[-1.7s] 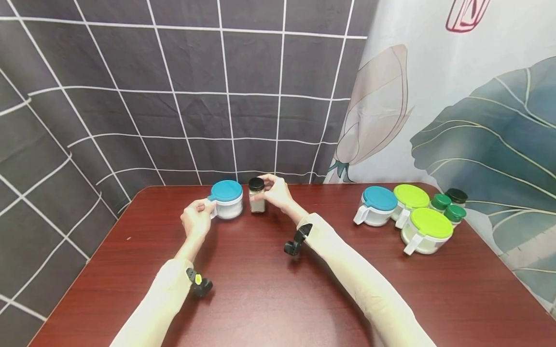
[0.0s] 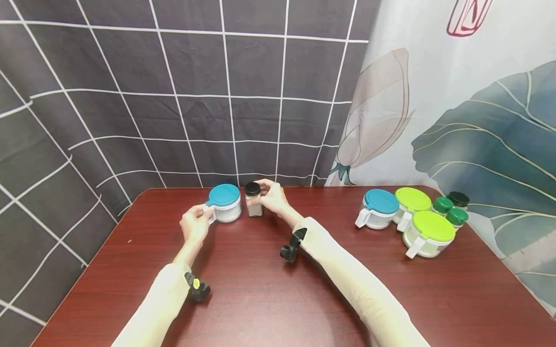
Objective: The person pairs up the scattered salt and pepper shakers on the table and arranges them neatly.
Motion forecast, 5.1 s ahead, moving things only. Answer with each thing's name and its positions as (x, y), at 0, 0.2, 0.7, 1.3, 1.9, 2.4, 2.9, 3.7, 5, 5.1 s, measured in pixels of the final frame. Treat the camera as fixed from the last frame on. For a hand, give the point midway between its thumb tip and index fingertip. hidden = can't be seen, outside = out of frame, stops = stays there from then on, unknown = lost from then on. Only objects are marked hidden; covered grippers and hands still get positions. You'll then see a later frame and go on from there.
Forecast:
right hand: (253, 194) (253, 194) (254, 195) (258, 196) (257, 196) (257, 196) (257, 196) (257, 196) (265, 196) (267, 196)

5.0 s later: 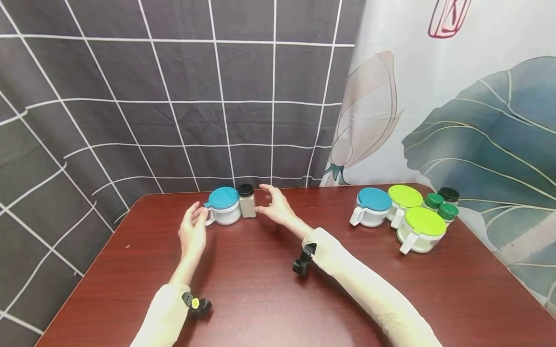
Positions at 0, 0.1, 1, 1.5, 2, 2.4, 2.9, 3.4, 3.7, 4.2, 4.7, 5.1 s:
left hand: (203, 207) (205, 207) (239, 213) (255, 215) (267, 214) (274, 215) (285, 220) (292, 217) (297, 217) (309, 220) (318, 221) (325, 223)
right hand: (260, 197) (262, 197) (276, 196) (284, 197) (293, 198) (303, 201) (311, 202) (321, 203) (326, 205) (340, 203) (353, 199) (362, 195)

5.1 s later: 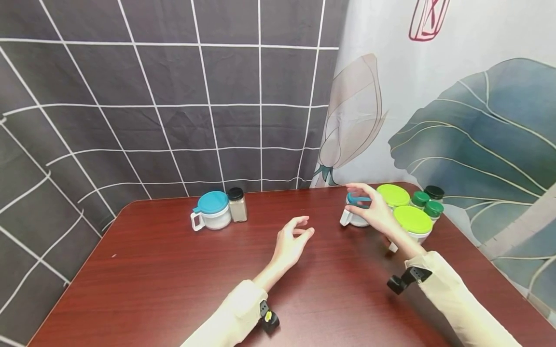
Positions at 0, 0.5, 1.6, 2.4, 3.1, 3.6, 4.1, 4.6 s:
left hand: (315, 224) (328, 227) (349, 226) (360, 229) (371, 231) (379, 231) (388, 233) (395, 233)
right hand: (350, 195) (362, 194) (394, 189) (413, 189) (425, 188) (430, 189) (438, 191) (444, 195)

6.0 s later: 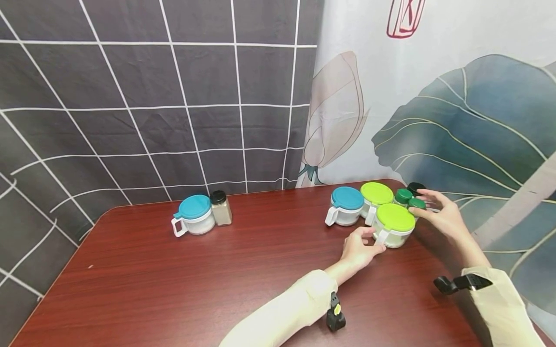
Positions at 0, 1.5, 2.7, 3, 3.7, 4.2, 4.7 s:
white seasoning pot with lime lid: (394, 226) (393, 229) (389, 230) (388, 231) (388, 231) stops
left hand: (385, 240) (386, 243) (377, 231) (376, 231) (374, 231) (373, 232) (370, 233)
right hand: (420, 200) (425, 205) (418, 213) stops

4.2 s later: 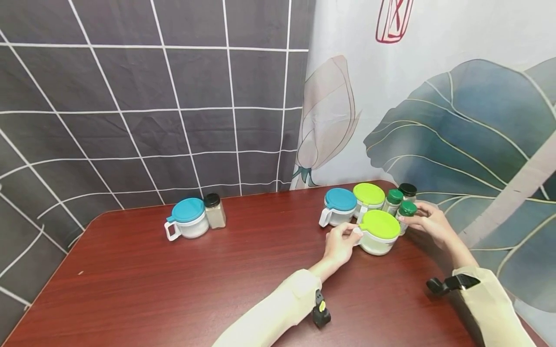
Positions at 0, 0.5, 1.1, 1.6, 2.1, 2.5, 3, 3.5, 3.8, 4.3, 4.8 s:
white seasoning pot with lime lid: (380, 232) (377, 234) (377, 235) (375, 235) (371, 234) (366, 235) (359, 236) (352, 235) (346, 236) (334, 235) (326, 235)
glass shaker with green cap: (405, 215) (404, 217) (403, 218) (401, 220) (400, 220) (398, 221) (392, 221) (387, 222) (382, 223) (374, 222) (365, 223)
left hand: (365, 232) (363, 233) (361, 233) (359, 234) (355, 234) (350, 235) (343, 235) (336, 235) (329, 236) (318, 235) (311, 235)
right hand: (409, 214) (409, 216) (408, 215) (406, 215) (404, 214) (402, 213) (397, 214) (391, 215) (386, 215) (377, 214) (369, 214)

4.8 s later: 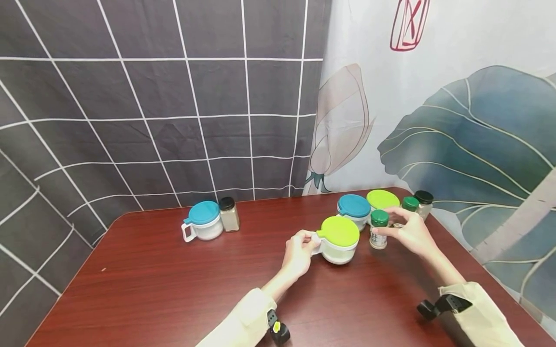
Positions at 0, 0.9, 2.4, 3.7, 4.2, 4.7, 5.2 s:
white seasoning pot with lime lid: (339, 240) (321, 237) (296, 233) (283, 224) (278, 220) (275, 216) (275, 214)
glass shaker with green cap: (379, 229) (361, 228) (333, 227) (313, 221) (307, 220) (304, 215) (303, 211)
left hand: (323, 240) (306, 239) (281, 236) (269, 226) (264, 224) (261, 221) (261, 217)
right hand: (382, 221) (362, 220) (333, 220) (313, 217) (307, 214) (304, 208) (304, 204)

